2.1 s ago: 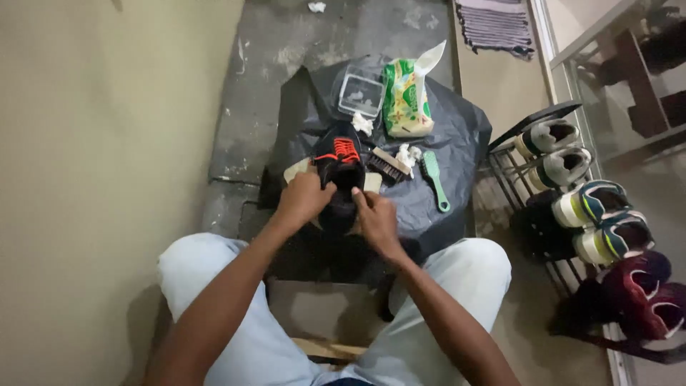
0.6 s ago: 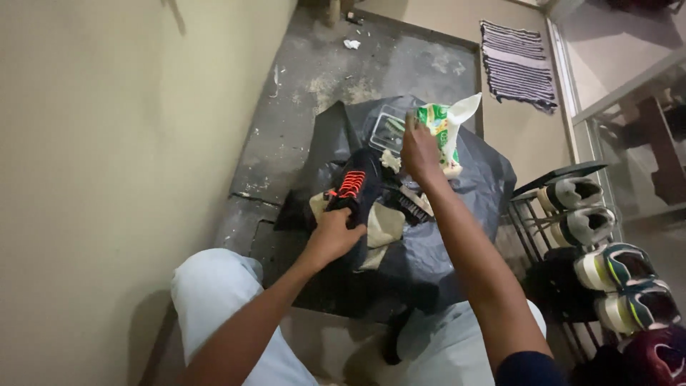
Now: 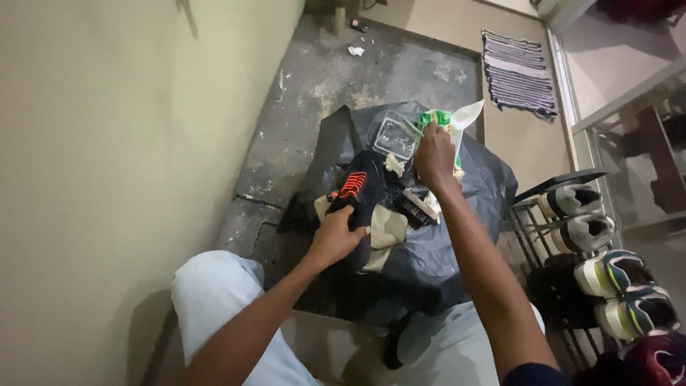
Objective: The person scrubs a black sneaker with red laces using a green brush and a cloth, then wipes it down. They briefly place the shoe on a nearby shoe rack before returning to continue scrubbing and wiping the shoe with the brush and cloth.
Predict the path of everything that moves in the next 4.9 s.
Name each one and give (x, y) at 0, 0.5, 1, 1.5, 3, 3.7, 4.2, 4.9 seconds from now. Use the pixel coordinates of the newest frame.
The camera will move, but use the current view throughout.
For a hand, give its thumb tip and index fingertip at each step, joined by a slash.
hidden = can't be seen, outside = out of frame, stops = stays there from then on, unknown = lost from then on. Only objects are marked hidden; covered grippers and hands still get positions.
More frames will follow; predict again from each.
green brush: (420, 132) (421, 156) (376, 254) (374, 269) (375, 246) (385, 155) (387, 207) (376, 239)
left hand: (367, 228)/(350, 206) (370, 225)/(357, 221) (365, 212)/(349, 230) stops
right hand: (424, 143)/(427, 135) (419, 162)/(414, 161) (370, 288)/(376, 259) (365, 308)/(372, 273) (368, 277)/(376, 249) (388, 166)/(385, 155) (383, 236)/(388, 207) (370, 268)/(377, 237)

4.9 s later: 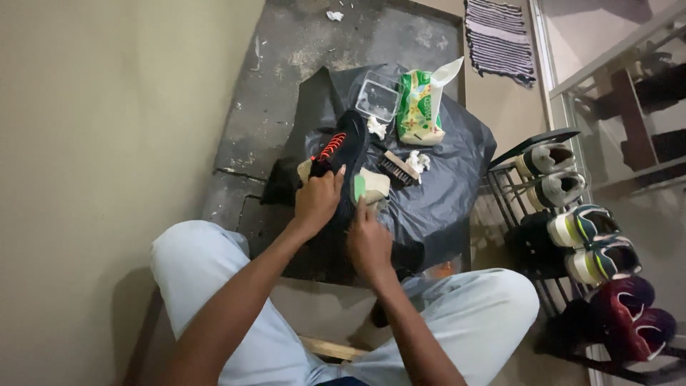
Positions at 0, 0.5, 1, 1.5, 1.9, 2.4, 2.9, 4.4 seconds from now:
green brush: (360, 195) (358, 207) (356, 215) (359, 193) (361, 197) (340, 249) (358, 217) (369, 161)
right hand: (355, 227)/(362, 196) (348, 237)/(358, 211) (351, 246)/(356, 218) (354, 227)/(359, 200) (355, 227)/(361, 199) (337, 278)/(343, 252) (350, 247)/(357, 222) (360, 188)/(371, 164)

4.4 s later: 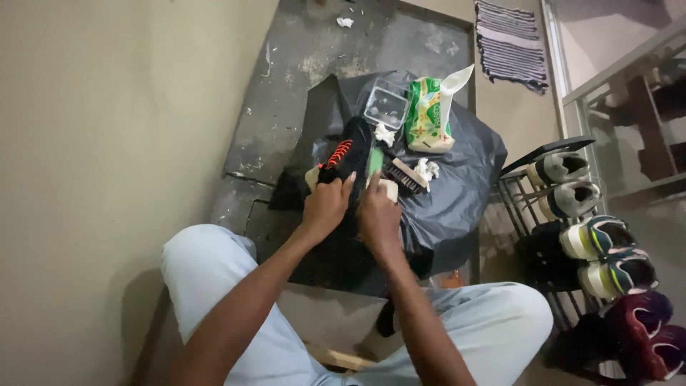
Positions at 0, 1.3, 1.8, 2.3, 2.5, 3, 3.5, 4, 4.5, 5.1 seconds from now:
black sneaker with red laces: (347, 167) (380, 194) (374, 200) (372, 213) (361, 208) (355, 198) (353, 192) (361, 190) (362, 180) (363, 181)
green brush: (375, 168) (447, 210) (438, 215) (417, 204) (401, 209) (391, 191) (390, 169) (400, 143) (391, 170) (396, 158)
left hand: (354, 179)/(343, 200) (407, 199)/(386, 194) (404, 202)/(391, 187) (365, 159)/(365, 173) (355, 152)/(353, 178) (350, 143)/(348, 155) (374, 151)/(362, 140) (373, 142)/(361, 165) (365, 127)/(357, 154) (363, 125)/(359, 151)
right hand: (365, 196)/(377, 172) (431, 246)/(444, 219) (426, 254)/(437, 223) (410, 239)/(418, 211) (393, 244)/(401, 217) (390, 224)/(394, 197) (386, 202)/(391, 174) (394, 171)/(402, 146) (388, 200)/(393, 174) (392, 184)/(398, 159)

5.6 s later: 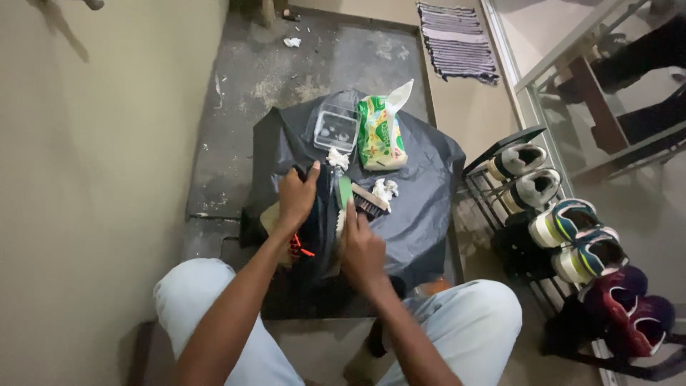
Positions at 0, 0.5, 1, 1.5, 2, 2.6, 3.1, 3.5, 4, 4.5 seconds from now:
green brush: (346, 198) (342, 210) (336, 229) (337, 239) (337, 232) (337, 241) (336, 191) (338, 254) (337, 223) (339, 196)
right hand: (347, 229)/(348, 199) (345, 240)/(343, 213) (343, 266)/(334, 232) (341, 272)/(339, 241) (344, 266)/(338, 236) (345, 276)/(340, 243) (345, 225)/(339, 193) (353, 292)/(341, 256) (344, 257)/(339, 227) (339, 223)/(343, 201)

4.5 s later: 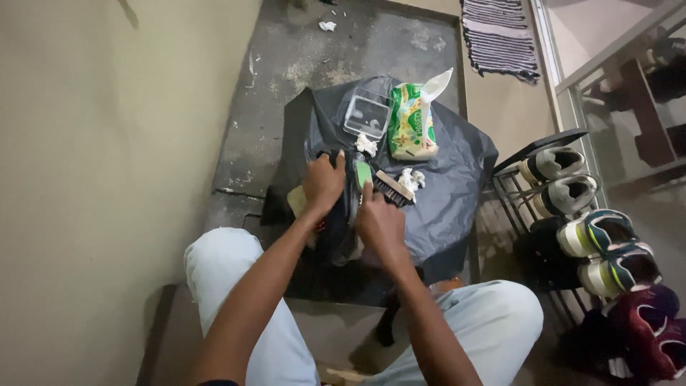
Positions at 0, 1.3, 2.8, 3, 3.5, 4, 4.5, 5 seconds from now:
green brush: (364, 179) (357, 242) (359, 233) (366, 184) (363, 209) (358, 242) (369, 189) (369, 187)
left hand: (339, 153)/(328, 159) (341, 153)/(333, 168) (340, 154)/(333, 167) (339, 156)/(332, 164) (340, 156)/(333, 164) (339, 154)/(333, 167) (353, 170)/(336, 174) (353, 169)/(339, 169)
right hand: (362, 206)/(368, 185) (365, 282)/(362, 246) (362, 267)/(364, 235) (367, 214)/(370, 186) (371, 243)/(366, 214) (364, 281)/(362, 247) (374, 224)/(372, 189) (372, 214)/(372, 189)

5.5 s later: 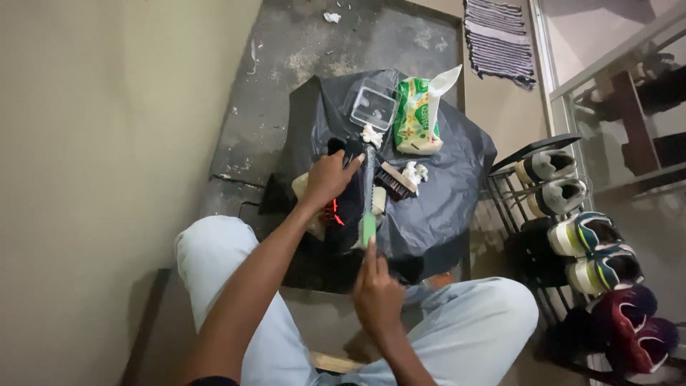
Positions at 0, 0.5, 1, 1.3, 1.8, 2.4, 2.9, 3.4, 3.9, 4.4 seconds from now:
green brush: (370, 234) (370, 226) (369, 231) (378, 202) (376, 154) (372, 150) (375, 178) (368, 153) (365, 140) (365, 232)
right hand: (364, 264)/(372, 239) (362, 256)/(372, 232) (360, 260)/(372, 239) (371, 231)/(374, 207) (375, 177)/(376, 156) (375, 179)/(376, 153) (380, 204)/(377, 181) (374, 175)/(367, 161) (367, 161)/(364, 147) (366, 270)/(370, 238)

